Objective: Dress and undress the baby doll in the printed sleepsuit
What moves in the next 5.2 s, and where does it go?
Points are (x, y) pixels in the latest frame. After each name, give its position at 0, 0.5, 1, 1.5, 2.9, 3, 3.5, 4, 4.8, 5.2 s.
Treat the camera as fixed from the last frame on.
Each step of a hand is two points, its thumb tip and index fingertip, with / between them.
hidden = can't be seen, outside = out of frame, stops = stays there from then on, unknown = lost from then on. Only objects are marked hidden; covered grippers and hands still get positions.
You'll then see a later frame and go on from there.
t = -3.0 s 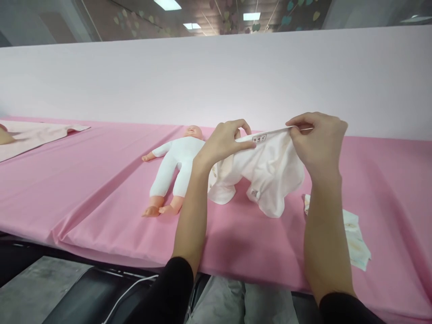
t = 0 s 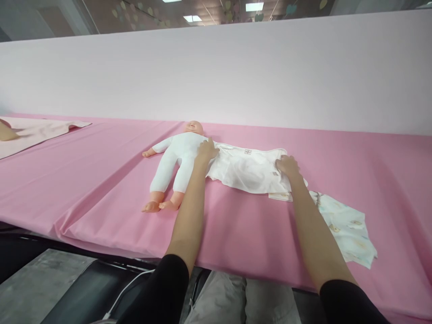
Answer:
baby doll with white cloth body: (183, 151) (183, 151) (181, 151) (175, 153) (253, 167) (253, 167) (254, 167) (257, 167) (256, 167) (252, 170)
white printed sleepsuit top: (247, 169) (247, 169) (247, 171) (247, 171) (247, 171) (224, 174) (221, 173) (224, 167) (218, 168) (214, 171)
left hand: (218, 150)/(211, 140) (204, 124)/(200, 110) (178, 156)/(169, 151) (172, 158)/(157, 150) (237, 174)/(235, 164) (220, 167)/(222, 162) (211, 172)/(205, 158) (210, 161)/(205, 155) (213, 150)/(211, 146) (217, 148)/(218, 139)
right hand: (278, 161)/(280, 160) (284, 149)/(289, 150) (194, 144)/(193, 149) unknown

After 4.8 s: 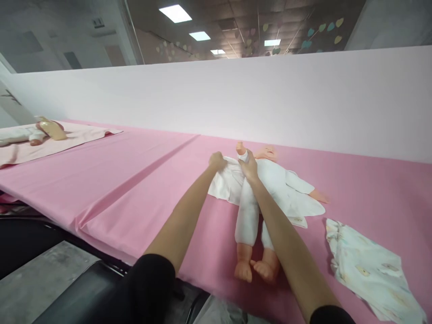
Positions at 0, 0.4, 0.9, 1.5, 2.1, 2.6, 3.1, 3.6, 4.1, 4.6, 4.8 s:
baby doll with white cloth body: (268, 184) (263, 188) (259, 190) (264, 193) (267, 187) (261, 193) (261, 191) (260, 193) (260, 195) (260, 200) (261, 199)
white printed sleepsuit top: (228, 182) (225, 184) (225, 191) (240, 178) (244, 181) (237, 170) (235, 169) (242, 180) (249, 175) (246, 180) (247, 181)
left hand: (225, 164)/(223, 160) (229, 162)/(231, 153) (235, 166)/(236, 159) (243, 163)/(240, 153) (257, 165)/(255, 156) (265, 170)/(270, 157) (260, 166)/(265, 153) (259, 164)/(264, 148) (281, 183)/(292, 172) (289, 178)/(297, 170) (289, 175)/(297, 170)
right hand: (240, 160)/(243, 151) (235, 168)/(234, 162) (230, 169)/(228, 169) (254, 172)/(249, 165) (270, 189)/(274, 187) (265, 194)/(270, 188) (265, 194)/(269, 188) (263, 195)/(267, 186) stops

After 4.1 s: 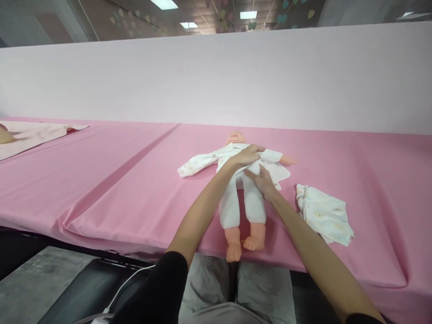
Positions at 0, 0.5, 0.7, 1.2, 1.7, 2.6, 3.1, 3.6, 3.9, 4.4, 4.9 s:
baby doll with white cloth body: (240, 171) (240, 175) (242, 174) (240, 174) (239, 176) (236, 175) (234, 177) (231, 176) (233, 176) stops
white printed sleepsuit top: (231, 156) (228, 160) (229, 161) (225, 161) (224, 164) (223, 163) (223, 166) (223, 166) (224, 166) (227, 165) (236, 168)
left hand: (259, 159)/(268, 149) (265, 154)/(272, 146) (265, 151)/(271, 146) (265, 153)/(264, 145) (264, 149)/(261, 142) (252, 148)/(263, 137) (262, 155)/(257, 145) (265, 150)/(256, 148) (264, 148)/(256, 146) (252, 144)/(255, 142) (244, 145)/(238, 134)
right hand: (246, 169)/(247, 164) (245, 170)/(247, 163) (245, 172)/(249, 162) (245, 175)/(245, 164) (256, 156)/(261, 152) (283, 141)/(282, 136) (282, 140)/(279, 130) (283, 139)/(276, 130) (270, 139)/(263, 133) (255, 147)/(250, 134) (256, 151)/(255, 147)

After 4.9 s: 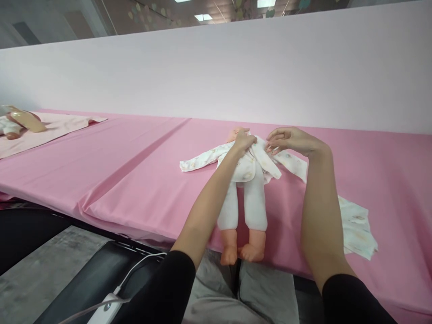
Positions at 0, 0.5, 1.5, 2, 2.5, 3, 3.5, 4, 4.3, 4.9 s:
left hand: (256, 141)/(250, 129) (246, 140)/(248, 134) (241, 143)/(245, 142) (239, 143)/(244, 139) (242, 145)/(243, 144) (246, 142)/(247, 142) (243, 142)/(244, 142) (243, 140)/(245, 141) stops
right hand: (269, 147)/(268, 143) (264, 153)/(265, 152) (254, 139)/(253, 143) (246, 141)/(247, 151) (246, 140)/(243, 135) (250, 141)/(245, 137) (249, 140)/(247, 137) (250, 140)/(245, 142) (250, 141)/(245, 140) (244, 141)/(243, 142)

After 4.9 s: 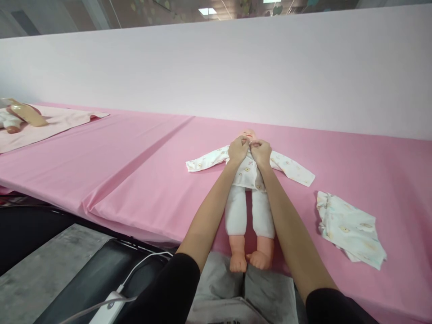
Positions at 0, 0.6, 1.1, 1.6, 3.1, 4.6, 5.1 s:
left hand: (248, 141)/(250, 141) (248, 144)/(248, 138) (247, 150)/(251, 141) (254, 163)/(258, 160) (254, 156)/(255, 155) (251, 155)/(252, 145) (250, 165)/(258, 157)
right hand: (251, 144)/(250, 145) (253, 144)/(252, 144) (252, 151)/(250, 143) (260, 159)/(260, 153) (260, 156)/(256, 156) (256, 156)/(256, 156) (256, 161)/(251, 160)

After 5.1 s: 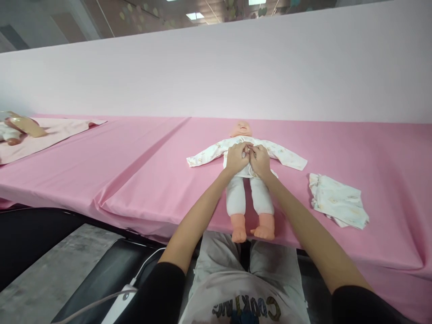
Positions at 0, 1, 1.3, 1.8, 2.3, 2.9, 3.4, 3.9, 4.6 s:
left hand: (246, 153)/(252, 146) (258, 156)/(255, 155) (257, 156)/(256, 153) (242, 143)/(241, 142) (239, 144)/(239, 142) (241, 141)/(240, 143) stops
right hand: (251, 150)/(247, 150) (263, 154)/(260, 153) (263, 157)/(260, 147) (245, 144)/(244, 144) (243, 143)/(239, 143) (247, 146)/(250, 147) (254, 145)/(256, 146) (243, 136)/(244, 136) (249, 137)/(251, 138)

